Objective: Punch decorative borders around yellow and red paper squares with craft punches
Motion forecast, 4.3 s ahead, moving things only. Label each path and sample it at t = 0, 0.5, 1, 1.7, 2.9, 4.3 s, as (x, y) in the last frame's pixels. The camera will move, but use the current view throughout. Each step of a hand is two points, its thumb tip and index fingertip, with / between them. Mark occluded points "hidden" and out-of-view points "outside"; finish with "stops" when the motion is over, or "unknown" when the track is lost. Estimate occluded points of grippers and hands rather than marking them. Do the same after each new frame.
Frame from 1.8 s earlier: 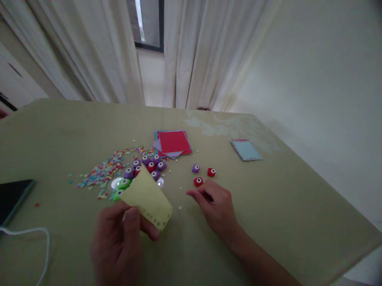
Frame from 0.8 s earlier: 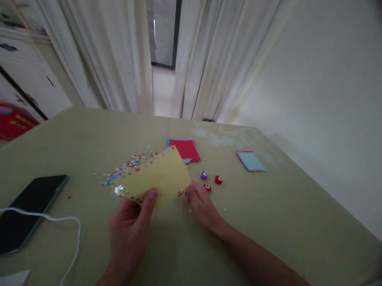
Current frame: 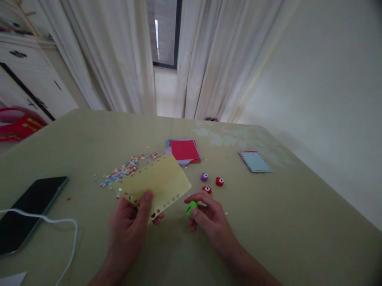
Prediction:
yellow paper square: (156, 187) (162, 192) (161, 193) (161, 193) (173, 200) (174, 199)
green craft punch: (192, 209) (196, 206) (196, 207) (196, 209) (199, 202) (197, 208)
left hand: (154, 191)/(148, 190) (162, 199)/(156, 201) (161, 199)/(155, 202) (163, 200)/(156, 202) (170, 208)/(166, 232) (173, 211)/(173, 225)
right hand: (189, 211)/(186, 204) (196, 209)/(193, 199) (194, 214)/(192, 200) (192, 215)/(192, 202) (196, 203)/(193, 198) (193, 210)/(187, 202)

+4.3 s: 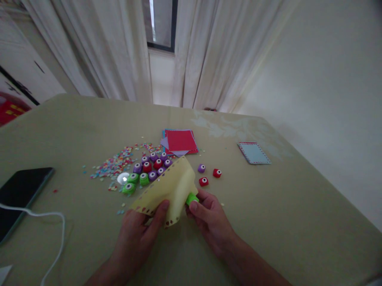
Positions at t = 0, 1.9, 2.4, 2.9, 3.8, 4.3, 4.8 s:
yellow paper square: (168, 191) hidden (135, 189) (147, 186) (149, 194) stops
green craft punch: (192, 200) (191, 184) stops
green craft punch: (129, 189) hidden (189, 203) (186, 206) (190, 202) (188, 201) (186, 204)
right hand: (188, 203)/(182, 194) (137, 202)/(128, 198) (184, 208)/(182, 199) (179, 223)/(183, 199) (186, 210)/(187, 193) (185, 210)/(186, 194) (184, 212)/(182, 197)

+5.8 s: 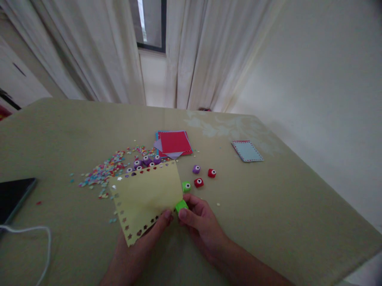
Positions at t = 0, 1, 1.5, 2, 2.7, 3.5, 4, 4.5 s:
yellow paper square: (147, 199) (135, 196) (166, 212) (204, 232) (133, 189) (147, 192) (145, 195) (149, 198)
green craft punch: (182, 207) (185, 202) (188, 177) (186, 176) stops
purple craft punch: hidden hidden (155, 176) (155, 176) (180, 192) (183, 193) (182, 197) (181, 203)
left hand: (168, 209)/(163, 207) (157, 206)/(157, 210) unknown
right hand: (178, 214)/(175, 203) (180, 209)/(183, 195) (188, 180)/(183, 172) (174, 173)/(169, 166) (176, 200)/(179, 187) (182, 196)/(177, 186) (177, 207)/(177, 191) (172, 216)/(177, 203)

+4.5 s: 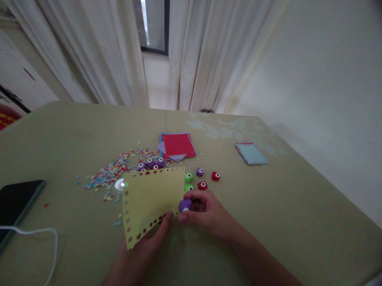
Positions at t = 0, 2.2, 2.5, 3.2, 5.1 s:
yellow paper square: (153, 201) (150, 197) (139, 197) (106, 195) hidden
purple craft punch: (185, 207) (184, 204) (186, 199) hidden (189, 190)
purple craft punch: (167, 170) (167, 170) (167, 170) (167, 170) (189, 209)
left hand: (168, 220)/(166, 218) (166, 209)/(166, 211) unknown
right hand: (177, 221)/(181, 206) (179, 205)/(176, 204) (181, 197)/(181, 192) (179, 183)/(176, 178) (181, 226)/(186, 202)

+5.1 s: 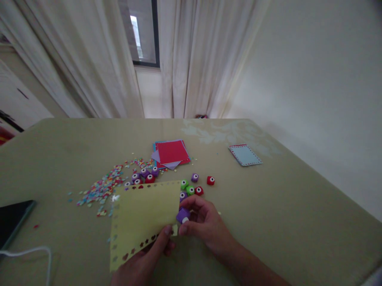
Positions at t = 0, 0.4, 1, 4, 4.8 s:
yellow paper square: hidden (151, 217) (153, 216) hidden (135, 194)
purple craft punch: (183, 216) (182, 222) (182, 221) hidden (175, 191)
right hand: (175, 234)/(181, 209) (175, 235)/(177, 215) (173, 225)/(174, 217) (121, 231)/(113, 214) (170, 228)/(172, 202)

